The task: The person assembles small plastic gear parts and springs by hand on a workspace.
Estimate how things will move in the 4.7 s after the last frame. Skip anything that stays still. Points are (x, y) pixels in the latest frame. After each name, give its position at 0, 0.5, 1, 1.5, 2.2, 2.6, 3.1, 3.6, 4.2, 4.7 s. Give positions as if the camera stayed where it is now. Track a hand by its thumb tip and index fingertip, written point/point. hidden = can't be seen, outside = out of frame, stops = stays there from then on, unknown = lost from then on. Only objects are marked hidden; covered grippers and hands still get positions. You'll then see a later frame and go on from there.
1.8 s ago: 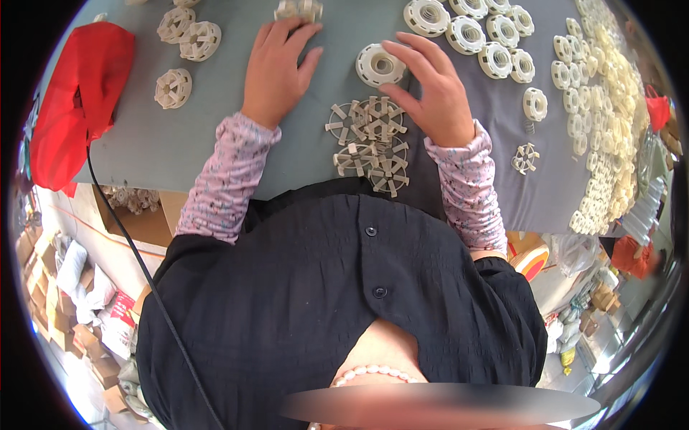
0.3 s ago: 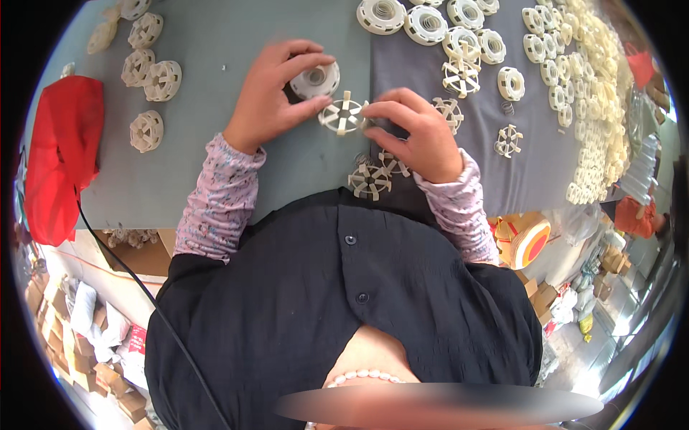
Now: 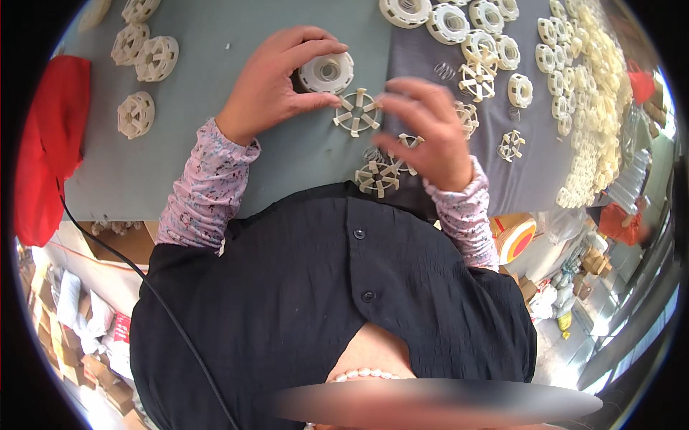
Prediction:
white round plastic base with spring: (326, 71) (324, 66) (323, 67) (324, 68) (323, 69) (324, 67) (314, 71) (182, 18) (182, 18) (189, 12)
cream spoked plastic cap: (356, 112) (368, 95) (339, 135) (370, 109) (364, 110) (350, 78) (313, 70) hidden hidden hidden
cream spoked plastic cap: hidden hidden hidden hidden hidden hidden hidden (422, 131) (378, 101) (349, 80)
cream spoked plastic cap: hidden hidden hidden hidden hidden hidden hidden outside outside (275, 115)
left hand: (333, 102)/(343, 48) (316, 95)/(329, 37) (322, 84)/(329, 48) (324, 84)/(327, 50) (319, 81)/(323, 50) (310, 69)/(310, 38) (312, 87)/(321, 32) outside (310, 18)/(303, 10) (230, 18)/outside
right hand: (388, 123)/(390, 91) (378, 122)/(369, 107) (358, 147)/(351, 110) (392, 129)/(383, 82) (379, 131)/(361, 88) (343, 102)/(349, 51) (337, 92)/(335, 47) (423, 150)/(426, 115) (390, 118)/(390, 69) (361, 66)/(357, 45)

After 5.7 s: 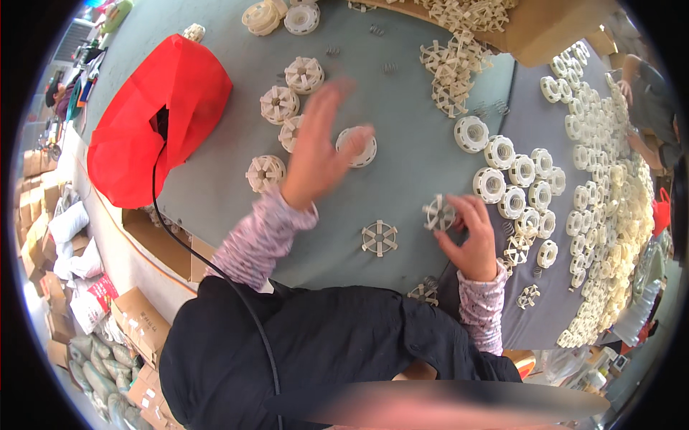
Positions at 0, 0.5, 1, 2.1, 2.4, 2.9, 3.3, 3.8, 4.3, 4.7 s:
white round plastic base with spring: (356, 146) (362, 155) (361, 155) (312, 126) (291, 110) stops
white round plastic base with spring: (470, 133) (470, 133) (470, 133) (470, 133) (470, 133) (470, 133) (428, 150) (425, 150) (397, 162) (399, 162)
cream spoked plastic cap: (438, 214) (390, 147) (397, 147) (312, 123) (290, 108) stops
bunch of cream spoked plastic caps: (454, 73) (454, 73) (454, 73) (450, 83) (419, 94) (411, 247) (411, 247) (411, 260) (420, 264) (420, 264)
cream spoked plastic cap: hidden hidden hidden hidden hidden hidden hidden (446, 243) (438, 195) (426, 199)
left hand: (366, 127)/(344, 81) (371, 178)/(360, 120) (359, 167)/(361, 141) (324, 150)/(315, 112) (327, 135)/(318, 101) (385, 120)/(394, 95) (402, 195)/(424, 184) (441, 140)/(439, 108) (397, 181)/(409, 141) (397, 180)/(409, 141)
right hand: (437, 235)/(446, 198) (397, 171)/(401, 128) (395, 173)/(405, 129) (432, 109)/(463, 72) (415, 117)/(431, 73) (447, 230)/(447, 205) (428, 166)/(437, 130) (433, 258)/(429, 234) (437, 231)/(467, 186) (427, 221)/(429, 177)

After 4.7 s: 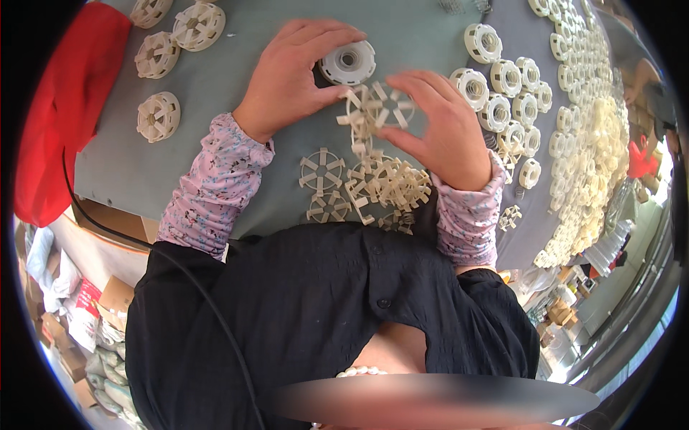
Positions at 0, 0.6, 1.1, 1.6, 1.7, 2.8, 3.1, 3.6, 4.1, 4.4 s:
white round plastic base with spring: (348, 61) (349, 53) (342, 50) (348, 50) (345, 50) outside stops
white round plastic base with spring: (469, 89) (469, 89) (469, 89) (469, 89) (469, 89) (457, 88) (372, 76) (371, 78) (372, 78) (367, 87)
cream spoked plastic cap: (390, 106) (392, 142) (404, 76) (353, 52) (350, 51) outside stops
cream spoked plastic cap: hidden hidden (347, 141) (347, 141) (347, 141) (452, 148) (460, 131) (419, 85) (380, 78) (367, 86)
left hand: (346, 86)/(360, 34) (346, 83)/(365, 30) (353, 76)/(349, 20) (343, 60)/(341, 20) (341, 60)/(344, 20) (439, 105)/(471, 71) (364, 99)/(388, 55) (367, 92)/(381, 67) (365, 85)/(368, 52) (354, 88)/(377, 54)
right hand: (391, 134)/(391, 78) (395, 182)/(374, 122) (405, 109)/(412, 57) (370, 81)/(358, 27) (354, 94)/(352, 31) (446, 166)/(464, 127) (452, 151)/(476, 113) (418, 107)/(430, 68) (385, 104)/(393, 57) (369, 113)/(384, 68)

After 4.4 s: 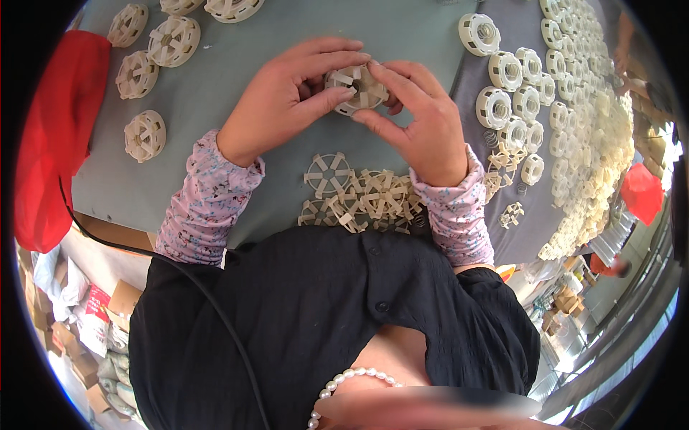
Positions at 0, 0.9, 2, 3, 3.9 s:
white round plastic base with spring: (355, 88) (356, 101) (250, 29) stops
white round plastic base with spring: (479, 34) (479, 34) (350, 77) (353, 79) (210, 71)
white round plastic base with spring: (493, 107) (493, 107) (493, 107) (493, 107) (396, 94)
cream spoked plastic cap: (355, 87) (356, 99) (249, 27) stops
cream spoked plastic cap: hidden hidden (410, 134) (355, 78) (209, 68)
left hand: (341, 90)/(364, 51) (346, 111)/(376, 69) (351, 97)/(364, 50) (341, 85)/(352, 35) (366, 125)/(393, 65)
right hand: (358, 115)/(374, 66) (351, 129)/(373, 81) (393, 137)/(404, 121) (353, 99)/(373, 58) (396, 119)/(417, 78)

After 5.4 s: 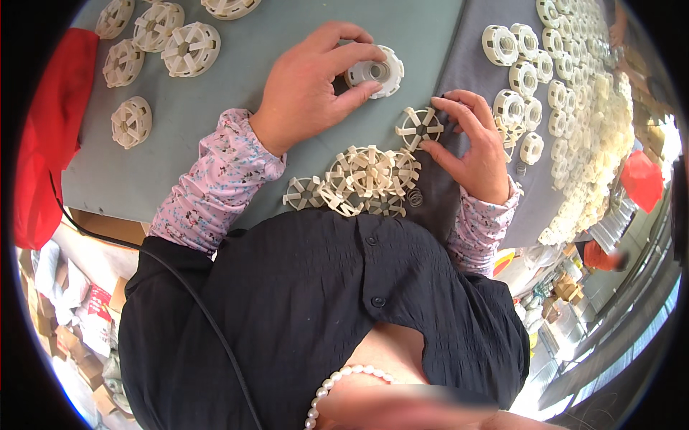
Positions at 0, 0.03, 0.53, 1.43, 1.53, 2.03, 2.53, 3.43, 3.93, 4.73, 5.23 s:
white round plastic base with spring: (375, 71) (375, 70) (376, 71) (371, 77) (359, 65) outside stops
white round plastic base with spring: (500, 45) (500, 45) (500, 45) (500, 45) (500, 45) (383, 78) (378, 77) (381, 76) (380, 76) (265, 20) (259, 20)
white round plastic base with spring: (509, 107) (509, 107) (509, 107) (509, 107) (509, 107) (509, 107) (509, 107) (509, 107) (509, 107) (504, 102) (397, 70)
cream spoked plastic cap: (419, 128) (419, 127) (418, 125) (368, 76) (356, 64) outside stops
cream spoked plastic cap: hidden hidden hidden hidden hidden hidden (448, 121) (427, 78) (393, 80) (263, 17) (258, 17)
left hand: (367, 85)/(380, 58) (365, 85)/(379, 58) (365, 86)/(375, 60) (361, 91)/(384, 45) (351, 97)/(367, 44) (386, 118)/(410, 41) (374, 104)/(401, 51) (370, 93)/(383, 67) (364, 80)/(376, 47) (277, 32)/outside (377, 96)/(410, 50)
right hand: (428, 147)/(437, 95) (429, 148)/(436, 97) (430, 149)/(427, 101) (375, 104)/(387, 49) (449, 58)/(473, 24) (402, 135)/(409, 97) (425, 151)/(446, 113) (415, 104)/(441, 55) (390, 110)/(410, 59) (489, 110)/(518, 103) (403, 106)/(435, 60)

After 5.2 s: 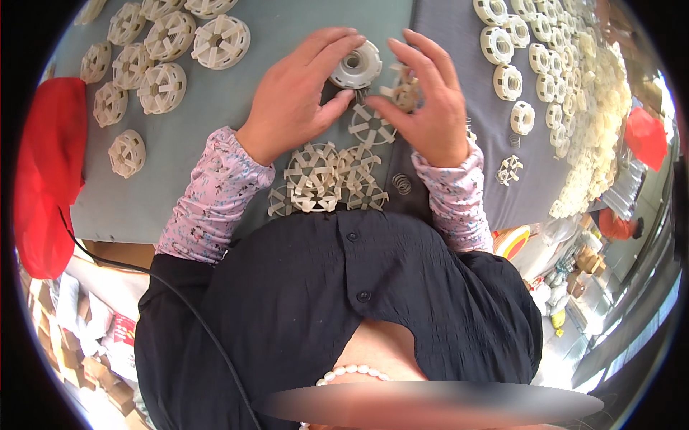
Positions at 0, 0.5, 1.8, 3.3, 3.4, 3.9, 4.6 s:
white round plastic base with spring: (354, 62) (346, 51) (342, 48) (261, 5) (250, 8) stops
white round plastic base with spring: (496, 45) (496, 45) (496, 45) (490, 10) outside (332, 47) (323, 69)
white round plastic base with spring: (517, 31) (517, 31) (517, 31) hidden hidden (398, 49) (407, 44)
cream spoked plastic cap: (407, 88) (444, 94) (445, 72) (260, 3) (249, 6) stops
cream spoked plastic cap: hidden (431, 78) (420, 56) (467, 45) (467, 45) (467, 45) (432, 98)
left hand: (345, 92)/(365, 40) (336, 79)/(346, 30) (334, 68)/(341, 31) (293, 26)/outside (319, 40)/(315, 3) (344, 72)/outside (320, 83)/(328, 52)
right hand: (373, 96)/(393, 44) (420, 106)/(441, 62) (440, 93)/(457, 59) (484, 17)/(509, 6) (458, 10)/outside (404, 78)/(402, 16) (437, 124)/(437, 74)

